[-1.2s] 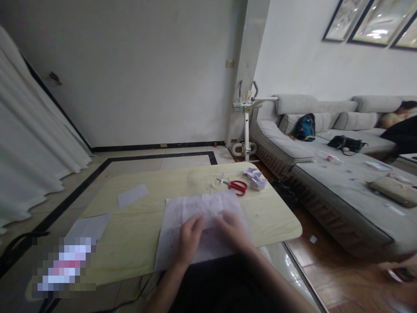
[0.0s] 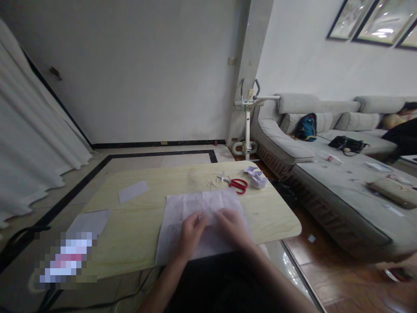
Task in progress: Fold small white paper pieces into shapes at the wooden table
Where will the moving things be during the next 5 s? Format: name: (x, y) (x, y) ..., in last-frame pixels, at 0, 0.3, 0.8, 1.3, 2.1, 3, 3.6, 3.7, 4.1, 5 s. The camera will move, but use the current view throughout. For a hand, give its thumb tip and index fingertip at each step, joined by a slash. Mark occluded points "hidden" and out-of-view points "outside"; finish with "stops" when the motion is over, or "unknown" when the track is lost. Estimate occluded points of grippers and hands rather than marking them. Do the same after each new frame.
left hand: (207, 216)/(207, 213) (208, 216)/(208, 217) (207, 214)/(207, 222) (208, 215)/(208, 221) (206, 214)/(206, 220) (210, 217)/(209, 218) (209, 219)/(206, 215) (209, 219)/(206, 215) (205, 217)/(205, 226) (205, 216)/(204, 227)

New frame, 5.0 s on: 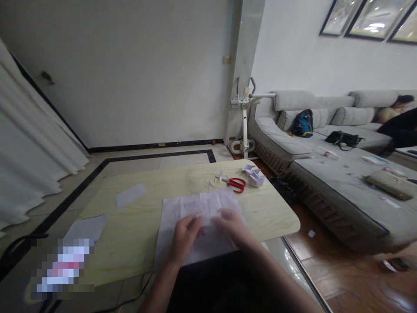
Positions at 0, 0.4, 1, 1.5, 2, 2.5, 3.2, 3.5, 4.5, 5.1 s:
left hand: (203, 217)/(203, 228) (201, 214)/(200, 227) (202, 216)/(200, 225) (201, 214)/(201, 225) (199, 214)/(202, 226) (203, 214)/(204, 224) (206, 217)/(205, 219) (203, 214)/(204, 221) (205, 216)/(204, 224) (202, 215)/(202, 226)

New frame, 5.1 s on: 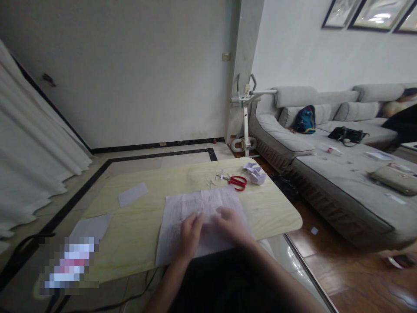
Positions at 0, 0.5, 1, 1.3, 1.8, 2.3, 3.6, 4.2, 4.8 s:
left hand: (204, 213)/(204, 224) (203, 213)/(205, 222) (209, 216)/(206, 215) (206, 214)/(205, 221) (199, 211)/(202, 219) (208, 218)/(209, 209) (206, 219)/(208, 216) (205, 213)/(207, 219) (207, 213)/(208, 223)

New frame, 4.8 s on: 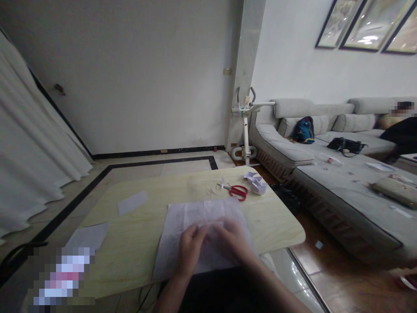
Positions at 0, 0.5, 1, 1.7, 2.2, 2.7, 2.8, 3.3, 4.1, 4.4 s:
left hand: (207, 224)/(208, 235) (210, 226)/(211, 232) (209, 225)/(209, 226) (206, 223)/(208, 233) (204, 222)/(207, 236) (207, 224)/(208, 227) (205, 223)/(208, 231) (206, 222)/(209, 234) (204, 222)/(206, 236) (206, 223)/(205, 234)

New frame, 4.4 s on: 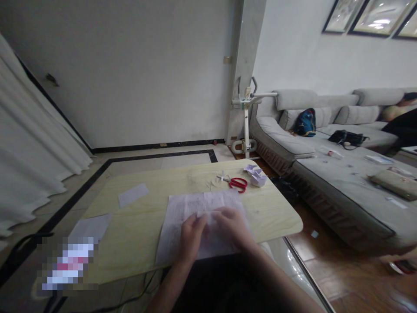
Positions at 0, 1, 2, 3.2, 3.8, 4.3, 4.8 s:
right hand: (213, 214)/(212, 217) (216, 211)/(217, 220) (214, 219)/(215, 224) (218, 214)/(219, 223) (219, 213)/(220, 221) (215, 219)/(213, 223) (214, 220)/(215, 221)

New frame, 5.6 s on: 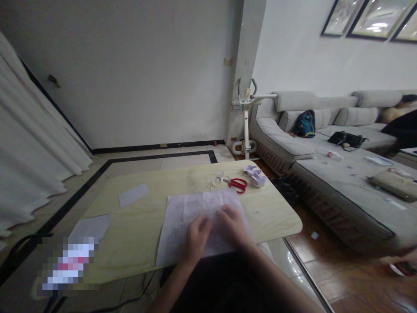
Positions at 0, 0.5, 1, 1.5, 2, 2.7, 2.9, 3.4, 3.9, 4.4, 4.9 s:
left hand: (213, 219)/(213, 223) (211, 218)/(212, 221) (210, 217)/(212, 221) (207, 216)/(203, 209) (211, 221)/(207, 207) (208, 217)/(208, 207) (208, 219)/(209, 209) (208, 224)/(210, 214) (206, 222)/(208, 216) (204, 218)/(208, 214) (205, 224)/(211, 214)
right hand: (218, 212)/(220, 217) (218, 212)/(221, 220) (222, 209)/(223, 221) (217, 213)/(218, 221) (216, 214)/(216, 220) (214, 214)/(215, 217) (215, 217)/(216, 215) (218, 224)/(217, 222) (218, 221)/(217, 221) (217, 220)/(210, 218) (217, 218)/(215, 213)

